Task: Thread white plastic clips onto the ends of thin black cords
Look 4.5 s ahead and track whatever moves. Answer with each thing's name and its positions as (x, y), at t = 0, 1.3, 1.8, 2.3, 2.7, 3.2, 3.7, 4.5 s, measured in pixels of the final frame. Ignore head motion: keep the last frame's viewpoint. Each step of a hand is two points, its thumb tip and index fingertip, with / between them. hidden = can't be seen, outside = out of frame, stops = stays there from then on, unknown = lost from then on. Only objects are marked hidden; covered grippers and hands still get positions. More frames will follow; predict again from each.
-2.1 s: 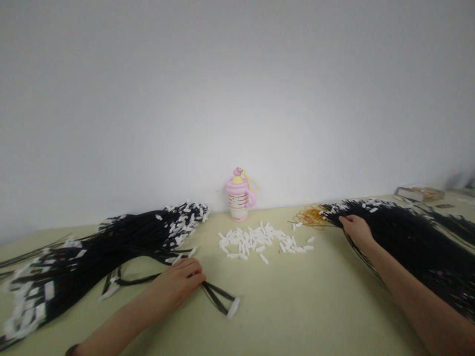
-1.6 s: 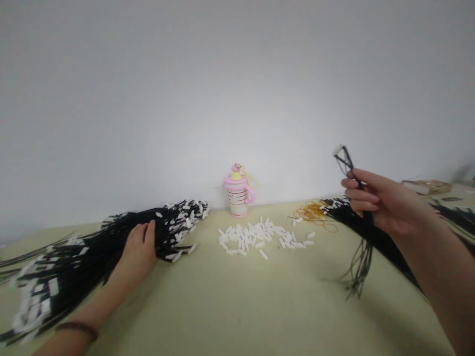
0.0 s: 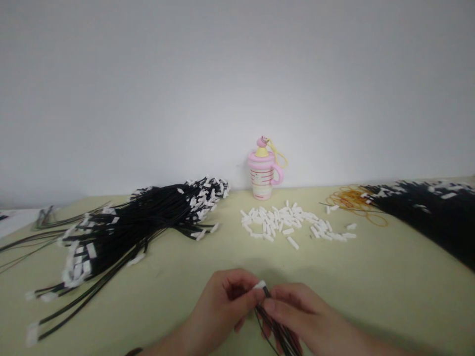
bundle of thin black cords: (278, 328) (235, 306) (246, 308) (232, 314) (249, 323) (275, 320) (284, 296) (281, 299)
small white plastic clip: (292, 242) (292, 242) (292, 242) (292, 242) (292, 243) (290, 261) (294, 251) (299, 249)
left hand: (266, 292)/(264, 298) (230, 239)/(223, 248) (239, 252)/(236, 258) (235, 248)/(232, 256) (248, 268)/(244, 273) (278, 273)/(277, 268) (290, 262)/(290, 265) (280, 254)/(288, 259)

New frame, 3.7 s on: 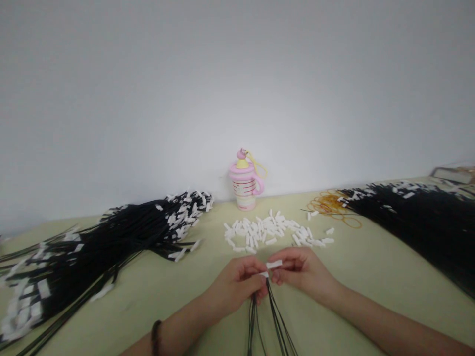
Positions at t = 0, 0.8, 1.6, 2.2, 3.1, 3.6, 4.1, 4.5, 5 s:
bundle of thin black cords: (263, 316) (260, 320) (263, 329) (263, 332) (260, 331) (259, 334) (257, 328) (258, 326) (257, 324)
small white plastic clip: (274, 264) (279, 262) (267, 272) (266, 275) (269, 267) (263, 259) (257, 252) stops
left hand: (269, 277)/(270, 280) (259, 269)/(268, 274) (262, 274)/(268, 281) (264, 277)/(269, 286) (263, 269)/(262, 282) (256, 263)/(258, 272) (253, 257)/(254, 262) stops
right hand: (273, 277)/(268, 265) (279, 261)/(275, 261) (274, 271)/(275, 269) (272, 274)/(272, 271) (266, 296)/(274, 300) (272, 294)/(267, 286) (335, 193)/(328, 191) (282, 258)/(289, 284) (293, 288)/(315, 303)

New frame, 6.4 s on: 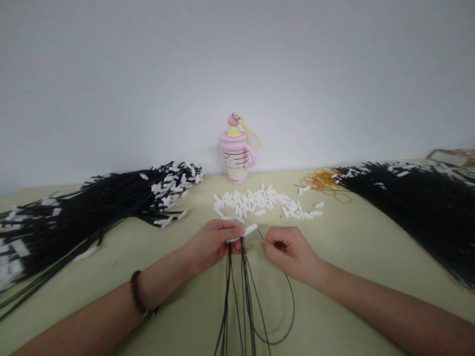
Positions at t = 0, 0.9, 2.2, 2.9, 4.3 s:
bundle of thin black cords: (241, 292) (240, 295) (240, 302) (241, 307) (238, 303)
small white plastic clip: (251, 228) (256, 239) (257, 245) (256, 245) (255, 241)
left hand: (247, 231)/(246, 240) (251, 241)/(249, 250) (254, 245)/(249, 255) (255, 246)/(249, 256) (252, 242)/(248, 252)
right hand: (267, 249)/(278, 259) (267, 251)/(268, 259) (264, 267)/(259, 265) (258, 268)/(251, 264) (367, 142)/(356, 142)

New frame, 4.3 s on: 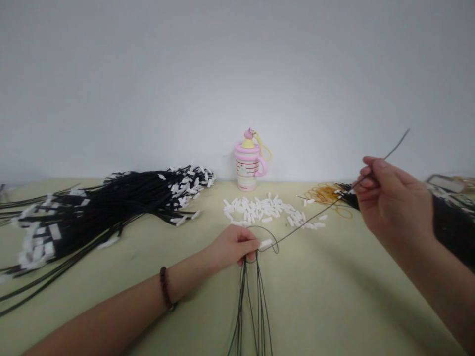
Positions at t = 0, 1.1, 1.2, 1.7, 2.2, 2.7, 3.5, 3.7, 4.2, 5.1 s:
small white plastic clip: (266, 243) (259, 233) (261, 233) (261, 233) (261, 234) (263, 237) (266, 247) (263, 236) (265, 244) (268, 242)
left hand: (263, 243)/(258, 253) (257, 234)/(253, 244) (257, 233)/(253, 245) (257, 234)/(253, 245) (258, 234)/(253, 246) (260, 239)/(255, 249) (263, 247)/(259, 256) (259, 235)/(255, 246) (256, 243)/(259, 247) (264, 244)/(261, 253)
right hand: (368, 164)/(359, 163) (281, 252)/(292, 265) (281, 252)/(292, 265) (281, 253)/(293, 265) (282, 253)/(294, 266) (277, 256)/(285, 266) (275, 256)/(276, 263) (274, 249)/(276, 253) (281, 245)/(274, 244) (260, 276)/(272, 288)

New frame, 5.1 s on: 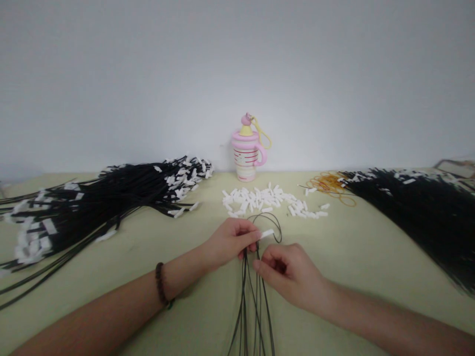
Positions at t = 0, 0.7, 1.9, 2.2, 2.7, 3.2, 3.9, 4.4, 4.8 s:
bundle of thin black cords: (252, 290) (256, 293) (255, 292) (254, 291) (256, 290) (256, 285) (254, 284) stops
small white plastic clip: (266, 233) (266, 234) (264, 231) (263, 229) (264, 230) (262, 225) stops
left hand: (262, 235)/(259, 244) (263, 236)/(260, 245) (260, 233)/(258, 243) (260, 232)/(257, 241) (260, 231)/(256, 241) (259, 227)/(255, 238) stops
right hand: (258, 267)/(271, 279) (269, 260)/(272, 274) (261, 263)/(261, 261) (261, 260)/(258, 277) (266, 264)/(267, 272) (285, 248)/(275, 240) (386, 163)/(364, 146) (273, 242)/(277, 257) (276, 245)/(287, 257)

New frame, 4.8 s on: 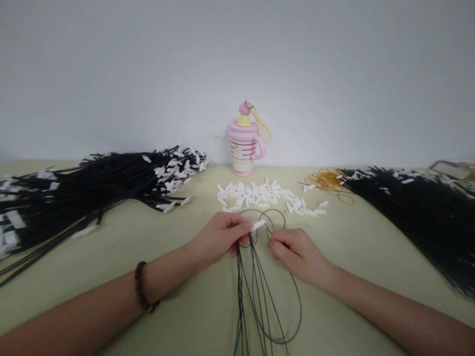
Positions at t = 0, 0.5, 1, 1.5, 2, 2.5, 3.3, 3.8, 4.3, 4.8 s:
bundle of thin black cords: (252, 283) (252, 284) (250, 286) (248, 292) (245, 283) (237, 297) (247, 295) (245, 291) (246, 282) (247, 280)
small white plastic clip: (258, 224) (259, 225) (260, 227) (263, 237) (257, 219) (268, 259) (264, 236) (261, 230) (256, 221) (256, 221)
left hand: (255, 225)/(250, 240) (256, 227)/(253, 240) (256, 229)/(252, 241) (260, 239)/(254, 250) (252, 218)/(247, 230) (260, 259)/(255, 267) (260, 238)/(254, 249) (258, 232)/(253, 242) (253, 224)/(250, 235) (253, 223)/(248, 235)
right hand: (273, 244)/(285, 257) (274, 244)/(284, 256) (275, 243)/(288, 257) (273, 251)/(269, 257) (274, 246)/(266, 241) (281, 219)/(276, 214) (267, 282)/(261, 285) (303, 214)/(296, 213) unknown

